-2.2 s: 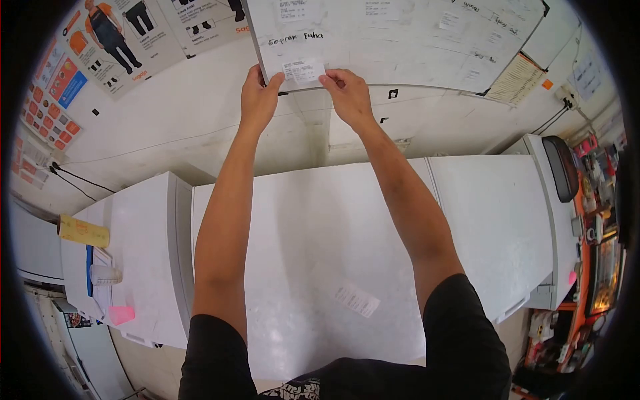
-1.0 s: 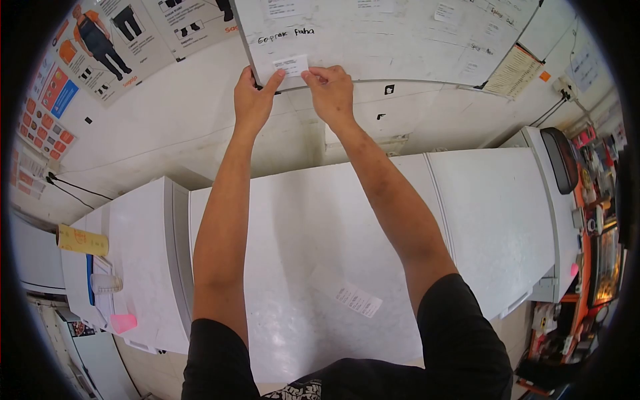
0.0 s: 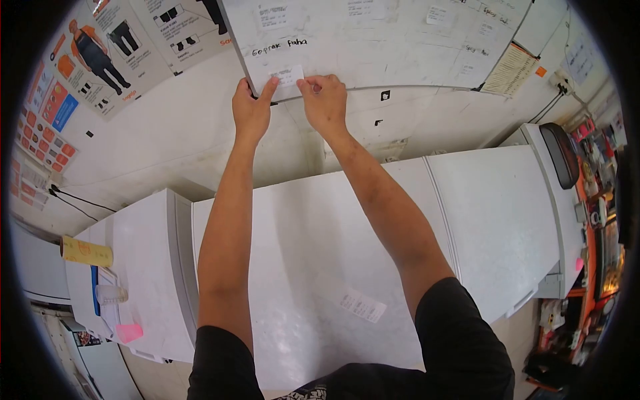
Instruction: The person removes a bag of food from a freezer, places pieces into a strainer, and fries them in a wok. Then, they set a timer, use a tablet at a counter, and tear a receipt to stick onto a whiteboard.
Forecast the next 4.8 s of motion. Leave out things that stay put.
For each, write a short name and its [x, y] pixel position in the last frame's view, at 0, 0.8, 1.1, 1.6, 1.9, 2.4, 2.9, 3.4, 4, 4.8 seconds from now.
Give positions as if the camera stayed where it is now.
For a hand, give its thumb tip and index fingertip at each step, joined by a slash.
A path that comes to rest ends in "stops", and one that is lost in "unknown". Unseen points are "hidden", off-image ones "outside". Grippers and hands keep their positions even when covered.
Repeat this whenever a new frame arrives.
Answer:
white printed sticker label: [375, 312] [375, 312] [368, 331] [351, 372] outside outside [501, 310] [545, 228] [528, 76] [497, 35]
glossy white label backing strip: [351, 300] [351, 300] [345, 303] [331, 340] [339, 359] [358, 345] [354, 339] stops
left hand: [276, 77]/[263, 78] [291, 245]/[283, 259] [332, 321]/[324, 327] [337, 366]/[343, 365] [356, 399]/[361, 393] outside [444, 333]/[430, 323] [538, 231]/[537, 228] [528, 78]/[512, 77] [497, 38]/[484, 33]
right hand: [301, 83]/[304, 84] [358, 251]/[362, 242] [357, 311]/[364, 296] [350, 383]/[364, 371] outside/[373, 398] outside/[398, 398] [499, 307]/[493, 309] [544, 217]/[536, 221] [536, 86]/[527, 85] [502, 43]/[497, 43]

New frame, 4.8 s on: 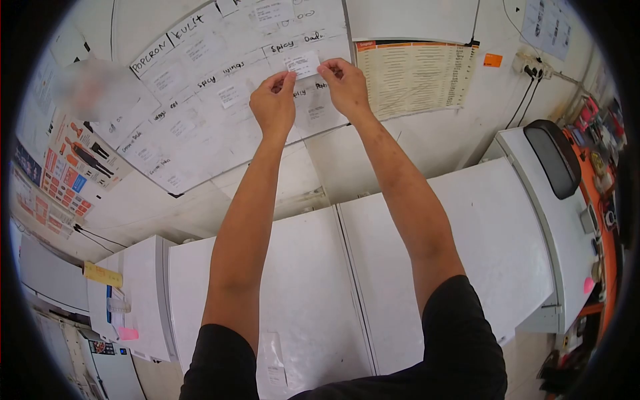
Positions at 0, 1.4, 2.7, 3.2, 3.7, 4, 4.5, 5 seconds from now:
left hand: [293, 74]/[286, 75] [292, 71]/[286, 73] [292, 64]/[283, 80] [293, 70]/[282, 86] [285, 113]/[277, 110] [233, 334]/[224, 327] [272, 375]/[258, 362] [264, 388]/[266, 385]
right hand: [320, 68]/[323, 69] [319, 64]/[321, 66] [308, 61]/[326, 72] [303, 65]/[326, 76] [348, 88]/[354, 90] [366, 303]/[370, 303] [298, 393]/[297, 386] outside/[275, 397]

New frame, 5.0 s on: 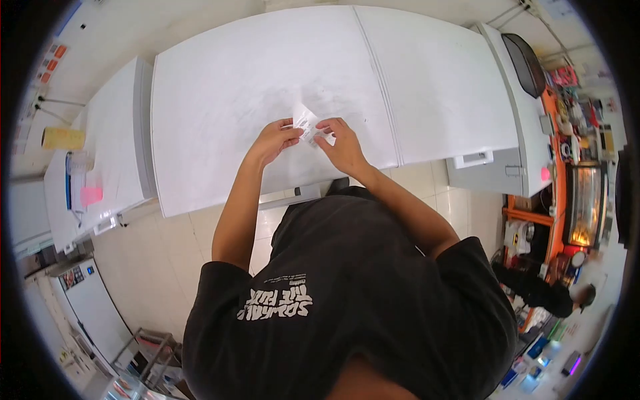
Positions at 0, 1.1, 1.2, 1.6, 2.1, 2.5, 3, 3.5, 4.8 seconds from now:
white printed sticker label: [311, 135] [361, 98] [378, 84] [398, 58] outside outside outside stops
glossy white label backing strip: [305, 122] [327, 78] [334, 81] [327, 94] [320, 107] stops
left hand: [300, 126]/[299, 127] [356, 93]/[351, 97] [348, 89]/[344, 96] [405, 64]/[387, 46] outside outside outside outside outside
right hand: [319, 139]/[321, 127] [380, 92]/[378, 97] [397, 78]/[394, 84] [408, 50]/[407, 58] outside outside outside outside outside

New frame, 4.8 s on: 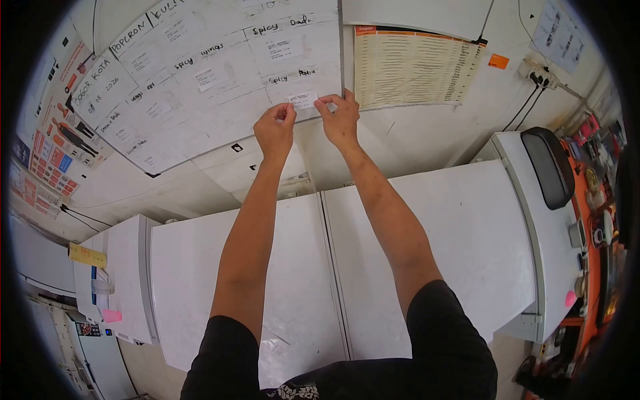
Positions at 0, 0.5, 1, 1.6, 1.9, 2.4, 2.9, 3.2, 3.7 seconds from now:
glossy white label backing strip: [274, 345] [274, 345] [274, 345] [274, 345] [274, 345] [274, 345] [284, 355] outside outside
left hand: [292, 106]/[288, 105] [290, 107]/[287, 106] [289, 105]/[285, 108] [280, 121]/[275, 124] [227, 251]/[229, 246] [249, 363]/[238, 353] [284, 359]/[282, 350] outside/[330, 399] outside
right hand: [316, 104]/[320, 102] [316, 105]/[320, 103] [314, 105]/[320, 104] [322, 112]/[334, 105] [327, 266]/[327, 254] [293, 363]/[290, 344] [285, 362]/[291, 355] outside outside

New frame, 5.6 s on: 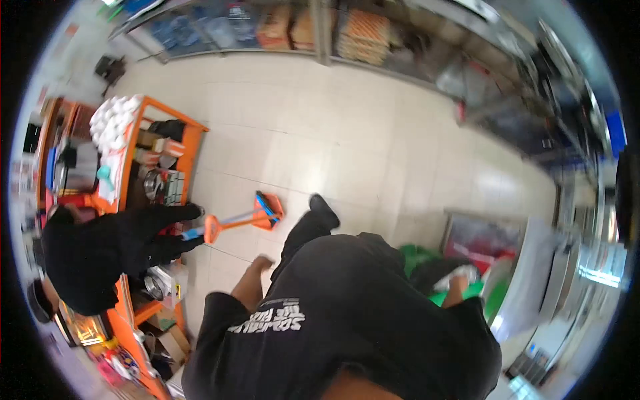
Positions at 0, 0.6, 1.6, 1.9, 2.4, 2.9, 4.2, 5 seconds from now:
left hand: [276, 264]/[274, 264] [200, 68]/[199, 71] [111, 55]/[111, 57] [101, 78]/[103, 82] [83, 116]/[85, 119] [76, 141]/[78, 144] [54, 186]/[57, 185] [55, 186]/[57, 186]
right hand: [453, 271]/[456, 271] [325, 92]/[329, 97] [169, 39]/[173, 39] [138, 52]/[140, 51] [103, 78]/[105, 77] [89, 109]/[90, 108] [53, 165]/[53, 164] [53, 167]/[53, 166]

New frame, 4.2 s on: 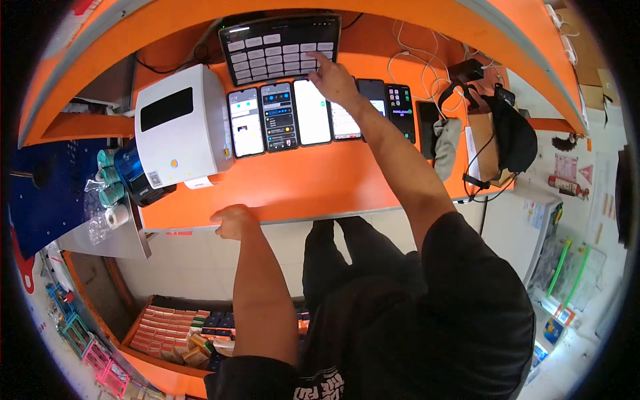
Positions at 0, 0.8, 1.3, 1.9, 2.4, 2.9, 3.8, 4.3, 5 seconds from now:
left hand: [213, 217]/[227, 223] [214, 219]/[226, 222] [210, 218]/[222, 224] [208, 219]/[221, 225] [207, 219]/[218, 223] [208, 220]/[221, 222] [207, 218]/[217, 221] stops
right hand: [312, 75]/[313, 55] [294, 81]/[297, 60] [276, 81]/[278, 57] [279, 79]/[280, 53] [279, 80]/[283, 53] [294, 82]/[302, 56] [311, 70]/[327, 46] [267, 103]/[269, 76] [243, 98]/[247, 71]

